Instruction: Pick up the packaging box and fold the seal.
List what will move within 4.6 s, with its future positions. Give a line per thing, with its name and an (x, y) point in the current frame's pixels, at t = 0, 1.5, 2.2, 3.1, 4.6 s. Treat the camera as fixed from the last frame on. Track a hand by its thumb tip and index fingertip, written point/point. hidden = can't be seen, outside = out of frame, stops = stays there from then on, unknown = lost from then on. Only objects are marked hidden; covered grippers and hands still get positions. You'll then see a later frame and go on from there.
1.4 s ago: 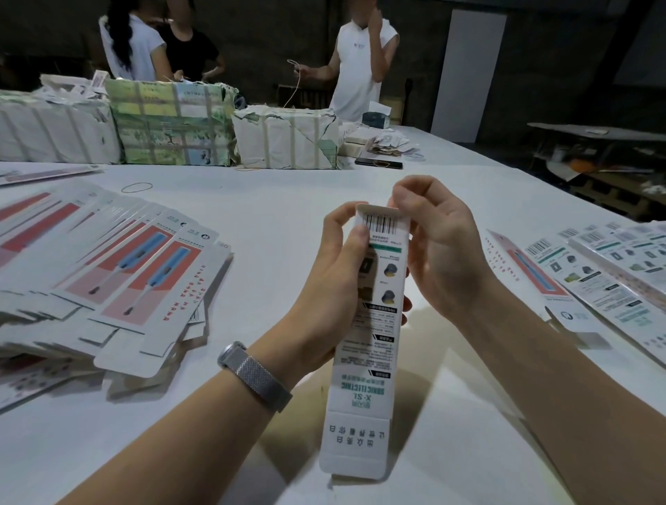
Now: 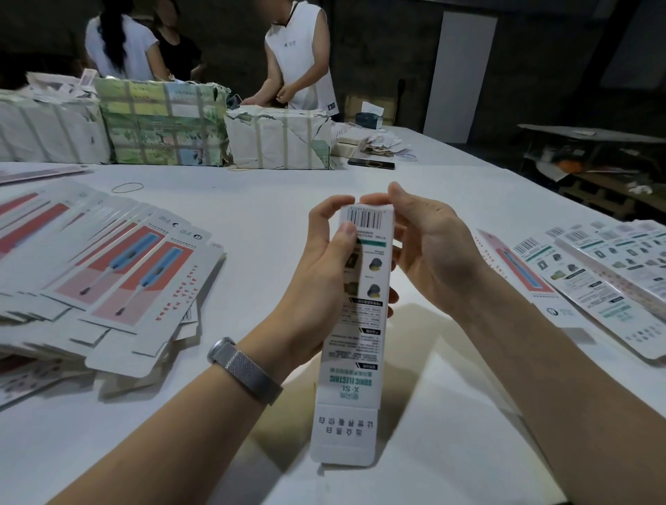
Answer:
white and pink toothbrush box: (356, 328) (627, 297) (586, 290) stops
white and pink toothbrush box: (151, 292) hidden (136, 289) (315, 267) (344, 323)
left hand: (349, 222)/(361, 203) (330, 220)/(355, 218) (251, 276)/(245, 244) (311, 233)/(321, 177) (345, 226)/(346, 195)
right hand: (388, 184)/(357, 210) (564, 265)/(569, 238) (312, 227)/(297, 234) (353, 198)/(368, 172) (362, 211)/(382, 199)

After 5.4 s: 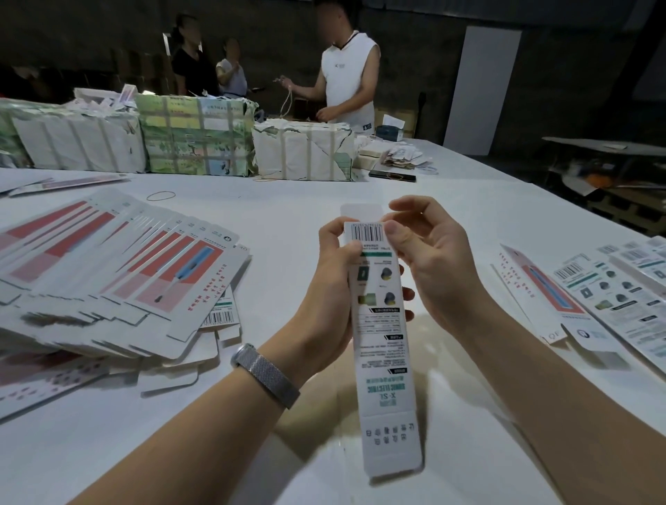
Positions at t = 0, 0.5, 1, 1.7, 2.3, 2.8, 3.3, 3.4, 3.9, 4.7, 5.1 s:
white and pink toothbrush box: (381, 338) (371, 340) (368, 344) (380, 350) (383, 348) (370, 340) (412, 286) (434, 291) outside hidden hidden
white and pink toothbrush box: (189, 281) (189, 281) (189, 281) (189, 281) (189, 281) (189, 281) (189, 281) (189, 281) (184, 280) (175, 277) (242, 291)
left hand: (358, 240)/(368, 226) (363, 236)/(368, 223) (360, 239)/(367, 220) (383, 244)/(383, 217) (387, 244)/(385, 206) (363, 233)/(365, 224) (348, 202)/(355, 187) (347, 208)/(348, 192) (368, 229)/(386, 217) (247, 290)/(243, 253) (270, 227)/(279, 192)
right hand: (388, 221)/(390, 210) (388, 227)/(405, 205) (388, 232)/(390, 202) (388, 229)/(391, 219) (394, 224)/(394, 203) (425, 191)/(379, 190) (356, 250)/(361, 199) (363, 259)/(368, 210) (638, 285)/(636, 256) (319, 255)/(306, 257) (355, 238)/(341, 239)

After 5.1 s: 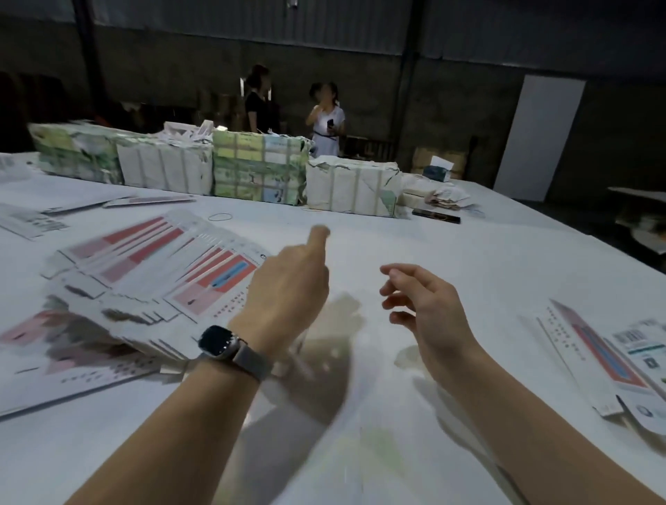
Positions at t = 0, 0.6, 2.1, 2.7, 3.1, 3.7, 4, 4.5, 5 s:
white and pink toothbrush box: (281, 312) (371, 323) (405, 365) (399, 352) (398, 375) (400, 388) (400, 391) (405, 395) (407, 392)
left hand: (313, 256)/(325, 225) (385, 297)/(402, 258) (428, 280)/(442, 309) (413, 295)/(411, 232) (396, 304)/(392, 258) (394, 270)/(393, 258) (403, 273)/(412, 274) (425, 288)/(416, 272) (431, 294)/(423, 256)
right hand: (391, 275)/(378, 274) (393, 290)/(399, 228) (435, 267)/(462, 258) (427, 249)/(464, 213) (415, 261)/(440, 229) (418, 272)/(442, 227) (432, 256)/(431, 239) (422, 272)/(434, 258) (429, 266)/(443, 250)

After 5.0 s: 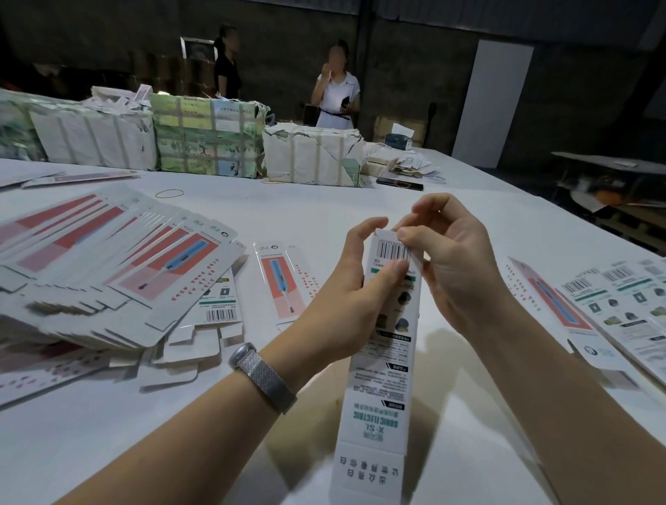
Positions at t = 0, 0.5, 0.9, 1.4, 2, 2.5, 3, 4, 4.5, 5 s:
white and pink toothbrush box: (383, 359) (369, 347) (383, 312) (571, 287) (657, 311) stops
white and pink toothbrush box: (283, 283) (283, 283) (283, 283) (283, 283) (283, 283) (278, 281) (320, 288) (363, 315) (381, 333) (369, 324)
left hand: (402, 259)/(393, 220) (371, 237)/(364, 234) (351, 227)/(341, 215) (363, 241)/(367, 213) (343, 284)/(346, 271) (323, 295)/(301, 268) (341, 273)/(347, 231) (368, 230)/(398, 220) (398, 254)/(396, 222) (362, 251)/(369, 207)
right hand: (398, 231)/(412, 213) (410, 211)/(385, 191) (425, 192)/(394, 179) (520, 246)/(525, 210) (560, 239)/(553, 241) (345, 260)/(339, 263) (387, 245)/(379, 240) (395, 231)/(404, 198) (420, 225)/(452, 216) (394, 235)/(422, 190)

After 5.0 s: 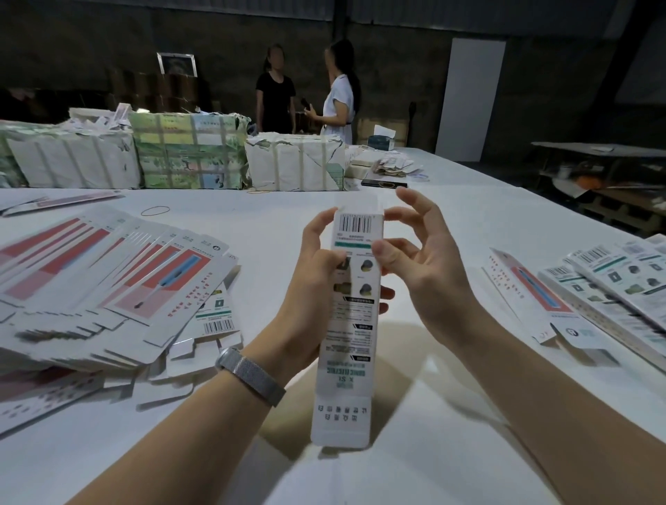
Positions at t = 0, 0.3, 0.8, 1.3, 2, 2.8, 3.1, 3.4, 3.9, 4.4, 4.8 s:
white and pink toothbrush box: (351, 323) (352, 329) (374, 342) (368, 343) (364, 351) (372, 364) (375, 363) (376, 361) (362, 350) (433, 271) (646, 316)
left hand: (344, 254)/(349, 210) (346, 257)/(350, 223) (362, 251)/(361, 232) (371, 250)/(353, 216) (375, 254)/(357, 222) (386, 259)/(382, 237) (395, 266)/(383, 219) (394, 264)/(383, 225) (369, 248)/(364, 226) (367, 228)/(352, 177) (359, 240)/(367, 215)
right hand: (374, 236)/(397, 190) (372, 242)/(395, 191) (382, 246)/(390, 221) (389, 254)/(398, 194) (395, 261)/(392, 217) (384, 242)/(377, 238) (389, 228)/(388, 239) (398, 227)/(390, 241) (428, 201)/(367, 219) (372, 261)/(379, 197) (562, 278)/(576, 259)

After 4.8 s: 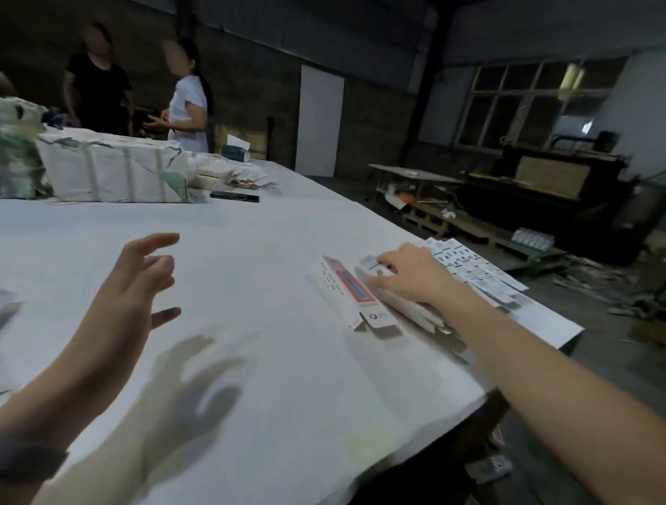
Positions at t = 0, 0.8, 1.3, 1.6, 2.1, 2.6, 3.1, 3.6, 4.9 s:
white and pink toothbrush box: (408, 297) (357, 294) stops
white and pink toothbrush box: outside outside outside (111, 252) (135, 328) (121, 360) (144, 365) (144, 349) (159, 381)
left hand: (164, 260)/(177, 233) (82, 325)/(60, 294) (71, 302)/(75, 275) (100, 241)/(104, 192) (153, 288)/(167, 245) (146, 252)/(207, 270) (181, 262)/(215, 258) (148, 255)/(159, 226) (182, 268)/(190, 238)
right hand: (365, 275)/(376, 259) (119, 287)/(110, 293) (168, 281)/(149, 288) (196, 247)/(190, 235) (217, 245)/(222, 189) (190, 249)/(191, 227) (198, 238)/(230, 236) (190, 246)/(203, 213) (211, 239)/(209, 233)

